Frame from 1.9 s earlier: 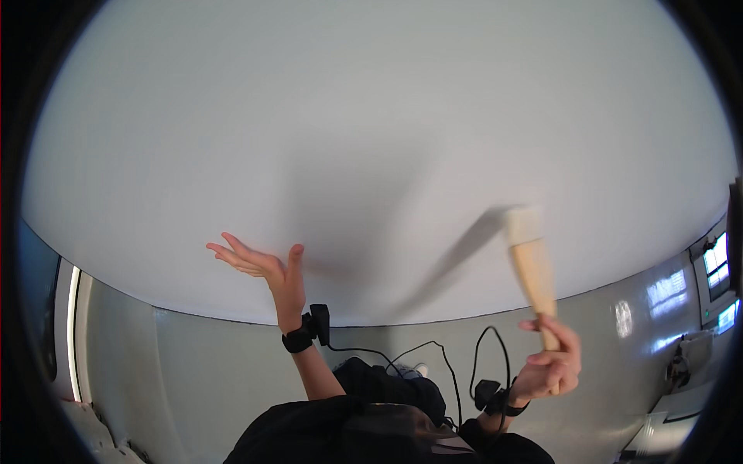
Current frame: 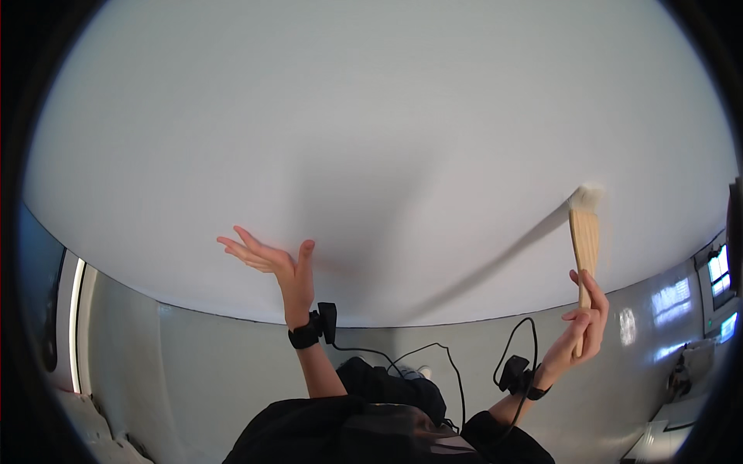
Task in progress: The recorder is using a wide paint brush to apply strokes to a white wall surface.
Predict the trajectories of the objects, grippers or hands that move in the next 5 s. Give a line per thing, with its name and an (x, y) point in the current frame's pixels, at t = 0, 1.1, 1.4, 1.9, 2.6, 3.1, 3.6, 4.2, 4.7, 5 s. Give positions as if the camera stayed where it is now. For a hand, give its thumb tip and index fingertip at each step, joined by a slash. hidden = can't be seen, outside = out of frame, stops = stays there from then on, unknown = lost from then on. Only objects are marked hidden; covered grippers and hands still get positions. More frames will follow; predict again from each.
wide wooden paint brush: (585, 241) (476, 301) (525, 270) (461, 304) (447, 299) (479, 269) (446, 298) (424, 300) (421, 260) (401, 285)
right hand: (595, 326)/(568, 332) (506, 317)/(489, 320) (549, 344)/(525, 350) (480, 326)/(476, 340) (464, 329)/(456, 334) (486, 332)/(472, 333) (469, 348)/(458, 355) (437, 337)/(433, 347) (411, 337)/(421, 332) (404, 337)/(408, 338)

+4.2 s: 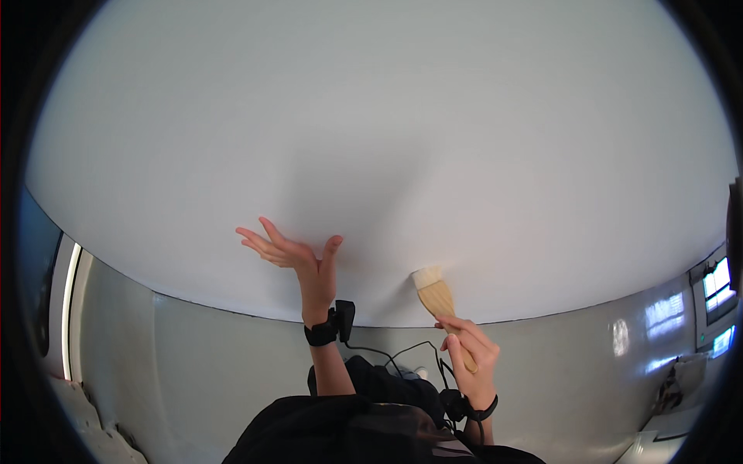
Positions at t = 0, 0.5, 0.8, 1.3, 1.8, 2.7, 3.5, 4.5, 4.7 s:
wide wooden paint brush: (439, 302) (442, 263) (418, 286) (401, 245) (407, 290) (393, 305) (431, 303) (468, 286) (446, 295)
right hand: (450, 338)/(446, 347) (430, 336)/(440, 332) (419, 337)/(422, 338) (399, 333)/(406, 326) (407, 334)/(412, 336) (394, 352)/(409, 352) (437, 356)/(432, 353) (471, 354)/(465, 356) (453, 343)/(451, 349)

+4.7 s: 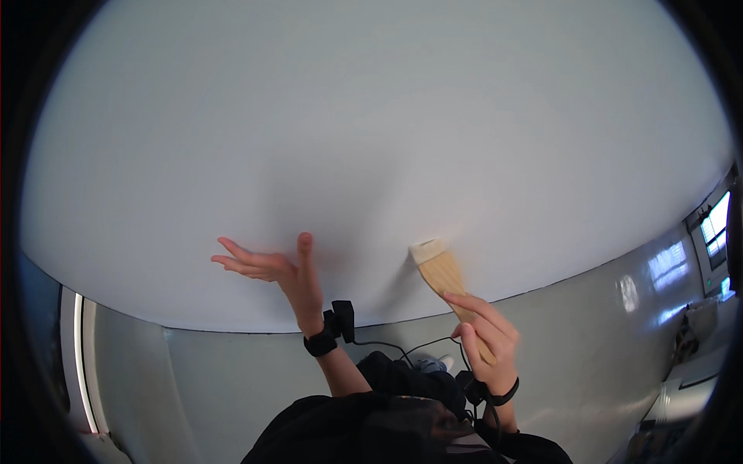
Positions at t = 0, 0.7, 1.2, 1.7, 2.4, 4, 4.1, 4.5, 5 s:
wide wooden paint brush: (446, 278) (459, 273) (502, 256) (458, 290) (451, 282) (495, 266) (493, 265) (491, 277) (491, 279)
right hand: (462, 324)/(461, 331) (468, 325)/(469, 334) (503, 337)/(499, 343) (478, 328)/(481, 341) (477, 315)/(477, 331) (498, 329)/(499, 338) (500, 327)/(501, 336) (498, 331)/(498, 342) (513, 328)/(504, 347)

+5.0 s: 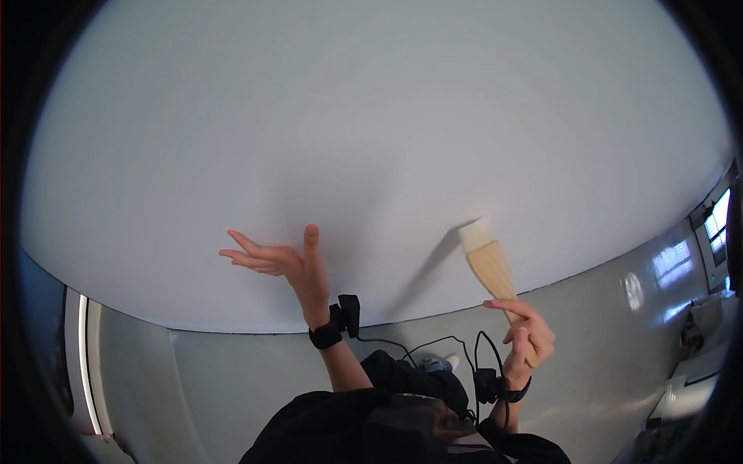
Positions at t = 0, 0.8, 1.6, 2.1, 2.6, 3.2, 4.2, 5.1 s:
wide wooden paint brush: (492, 271) (480, 264) (456, 273) (468, 264) (449, 288) (433, 291) (480, 252) (457, 273)
right hand: (514, 319)/(507, 339) (503, 312)/(495, 326) (471, 316)/(472, 327) (474, 331)/(474, 336) (474, 350)/(473, 351) (467, 336)/(463, 347) (487, 330)/(485, 332) (473, 329)/(479, 332)

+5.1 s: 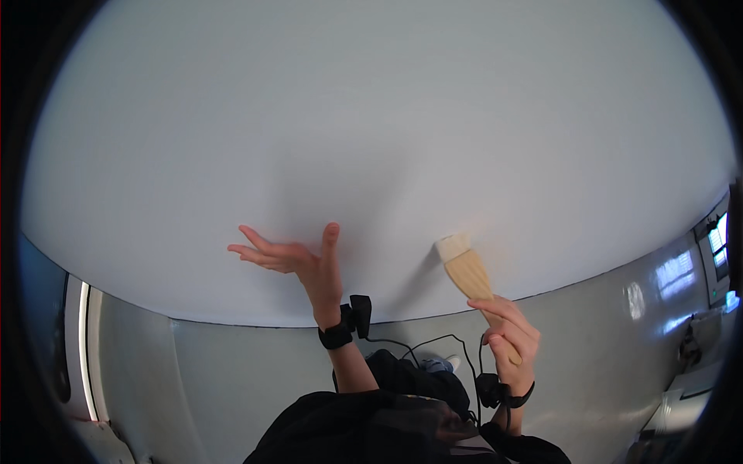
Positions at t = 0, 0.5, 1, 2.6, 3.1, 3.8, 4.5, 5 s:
wide wooden paint brush: (470, 276) (513, 252) (474, 291) (456, 296) (494, 263) (516, 255) (472, 282) (486, 267)
right hand: (484, 334)/(489, 336) (516, 335)/(508, 323) (493, 346)/(493, 340) (476, 322)/(477, 330) (512, 327)/(502, 331) (526, 345)/(507, 339) (498, 330)/(496, 340) (498, 324)/(497, 334)

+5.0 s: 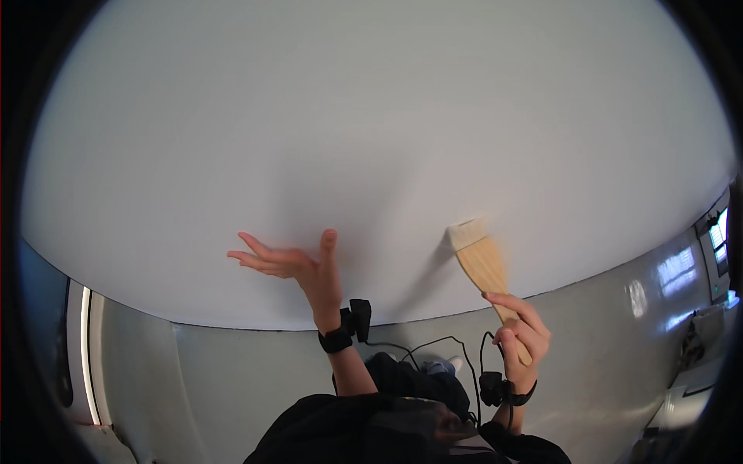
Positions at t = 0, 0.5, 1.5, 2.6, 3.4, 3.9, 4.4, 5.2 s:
wide wooden paint brush: (485, 268) (494, 278) (496, 261) (471, 273) (473, 283) (507, 257) (470, 283) (487, 273)
right hand: (498, 326)/(497, 336) (509, 346)/(505, 348) (511, 334)/(504, 341) (495, 327)/(490, 338) (497, 326)/(493, 338) (507, 332)/(504, 339) (491, 317)/(486, 333) (505, 317)/(498, 331)

